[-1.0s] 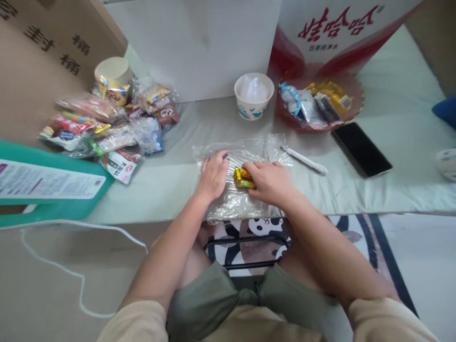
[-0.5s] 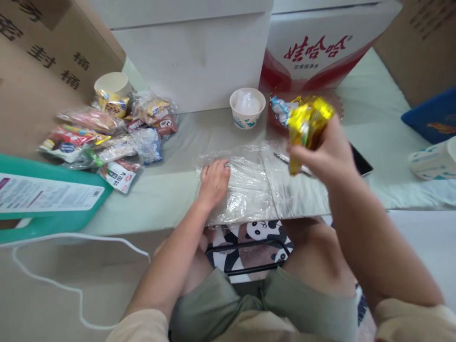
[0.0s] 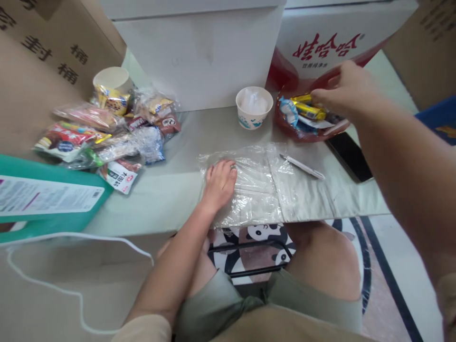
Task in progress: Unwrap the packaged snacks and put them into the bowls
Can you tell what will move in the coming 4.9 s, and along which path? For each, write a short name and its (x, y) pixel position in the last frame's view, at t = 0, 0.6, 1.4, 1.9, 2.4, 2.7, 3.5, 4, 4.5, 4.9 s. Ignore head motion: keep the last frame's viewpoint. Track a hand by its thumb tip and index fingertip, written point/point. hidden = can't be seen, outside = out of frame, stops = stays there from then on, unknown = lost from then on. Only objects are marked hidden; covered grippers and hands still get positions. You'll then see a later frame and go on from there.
clear plastic wrap: (248, 182) (247, 180) (237, 163) (249, 159) (253, 173) (252, 176) (246, 179) (241, 176) (246, 185) (244, 200)
left hand: (231, 170)/(236, 165) (238, 210)/(243, 196) (213, 179)/(217, 180) (208, 180)/(211, 176) (216, 165)/(209, 168) (214, 164)/(211, 172) (204, 168)/(203, 172) (191, 170)/(193, 172) (210, 174)/(204, 172) (222, 187)/(210, 182)

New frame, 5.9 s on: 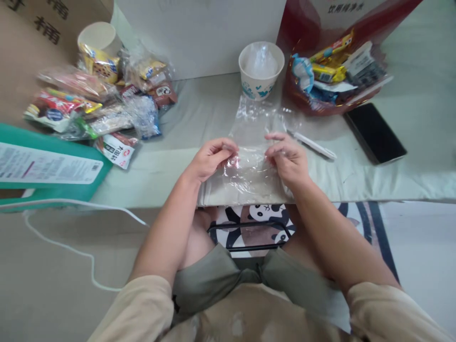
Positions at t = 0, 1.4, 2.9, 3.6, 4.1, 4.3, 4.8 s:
left hand: (236, 153)/(236, 151) (242, 161)/(241, 151) (258, 148)/(254, 143) (267, 68)/(275, 62) unknown
right hand: (269, 151)/(264, 156) (262, 145)/(267, 133) (261, 146)/(263, 149) (267, 137)/(265, 143) (265, 133)/(262, 141) (265, 133)/(262, 140) (242, 156)/(240, 149)

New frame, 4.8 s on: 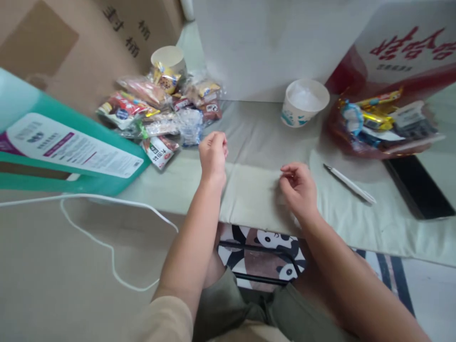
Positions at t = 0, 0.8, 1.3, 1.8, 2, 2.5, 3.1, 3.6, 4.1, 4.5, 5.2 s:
blue snack packets: (190, 126) (211, 139) (285, 167) (285, 167) (296, 188) (307, 173) (284, 166) (285, 164) (278, 163) (290, 180) (296, 174)
clear plastic wrap: (189, 124) (211, 136) (286, 167) (286, 166) (295, 193) (306, 176) (285, 169) (286, 166) (279, 164) (289, 179) (280, 171)
white utility knife: (351, 184) (351, 184) (351, 184) (349, 169) (335, 168) (351, 162) (308, 168) (305, 175) (327, 172) (348, 173) (348, 173)
left hand: (222, 135)/(220, 145) (179, 123)/(182, 136) (294, 164)/(279, 153) (295, 163)/(277, 148) (307, 191)/(296, 177) (300, 169)/(286, 154) (295, 173)/(276, 142) (298, 174)/(276, 139) (282, 165)/(264, 143) (282, 178)/(281, 163) (238, 148)/(233, 147)
right hand: (281, 180)/(280, 173) (207, 142)/(212, 141) (318, 170)/(320, 164) (344, 177)/(338, 173) (314, 180)/(321, 177) (320, 162)/(328, 174) (311, 178)/(307, 170) (307, 180)/(301, 176) (328, 179)/(325, 174) (314, 182)/(310, 166) (338, 179)/(328, 177)

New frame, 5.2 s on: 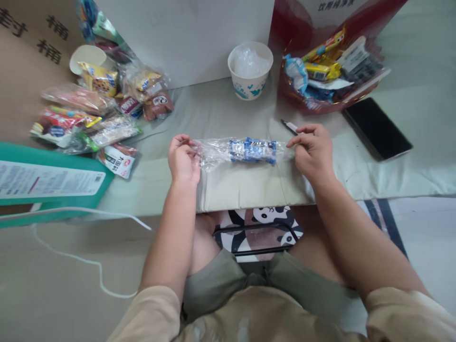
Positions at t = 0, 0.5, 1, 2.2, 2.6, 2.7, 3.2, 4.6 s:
blue snack packets: (252, 150) (251, 150) (250, 160) (269, 139) (370, 55) (353, 57) (327, 93) (327, 93)
clear plastic wrap: (239, 151) (234, 154) (241, 169) (240, 152) (242, 143) (241, 144) (242, 147) (242, 164)
left hand: (191, 138)/(186, 138) (204, 150)/(201, 147) (205, 137)/(200, 146) (212, 138)/(208, 147) (209, 134)/(202, 149) (209, 134)/(202, 148) (206, 134)/(206, 138) (214, 191)/(221, 189)
right hand: (295, 144)/(286, 145) (273, 170)/(269, 176) (263, 177)/(257, 172) (272, 142)/(262, 138) (378, 60)/(356, 57) (361, 62)/(346, 58) (281, 149)/(274, 136) (281, 194)/(271, 179)

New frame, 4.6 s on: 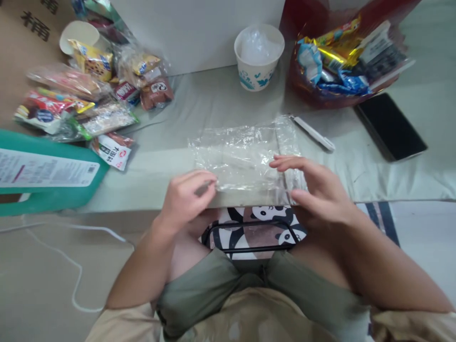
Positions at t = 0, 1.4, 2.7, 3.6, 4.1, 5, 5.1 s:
clear plastic wrap: (246, 160) (235, 160) (230, 171) (245, 146) (246, 162) (241, 169) (239, 163)
left hand: (215, 187)/(222, 185) (193, 145)/(191, 157) (201, 160)/(199, 132) (236, 164)/(233, 161) (230, 160)/(229, 156) (221, 146)/(216, 144) (216, 142)/(213, 142)
right hand: (289, 193)/(278, 177) (277, 160)/(283, 144) (236, 169)/(241, 164) (256, 155)/(259, 148) (257, 162)/(261, 168) (273, 167)/(261, 173) (276, 158)/(268, 156)

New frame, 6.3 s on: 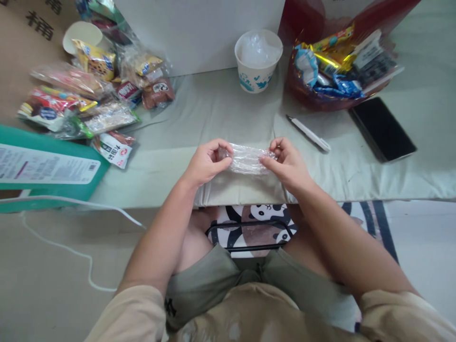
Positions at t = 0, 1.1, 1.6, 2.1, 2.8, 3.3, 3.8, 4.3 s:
clear plastic wrap: (249, 159) (231, 101) hidden hidden hidden hidden hidden hidden
white paper bowl with blue print: (259, 62) (259, 62) (259, 62) (259, 62) (259, 62) (259, 62) (256, 67) (357, 47)
left hand: (232, 159)/(230, 152) (229, 111)/(225, 106) (250, 51)/(247, 46) unknown
right hand: (261, 158)/(266, 153) (267, 138)/(262, 138) (265, 136)/(259, 139) (257, 142)/(253, 145) (258, 137)/(255, 140) (243, 149)/(244, 148) (256, 88)/(259, 70) (362, 90)/(345, 90)

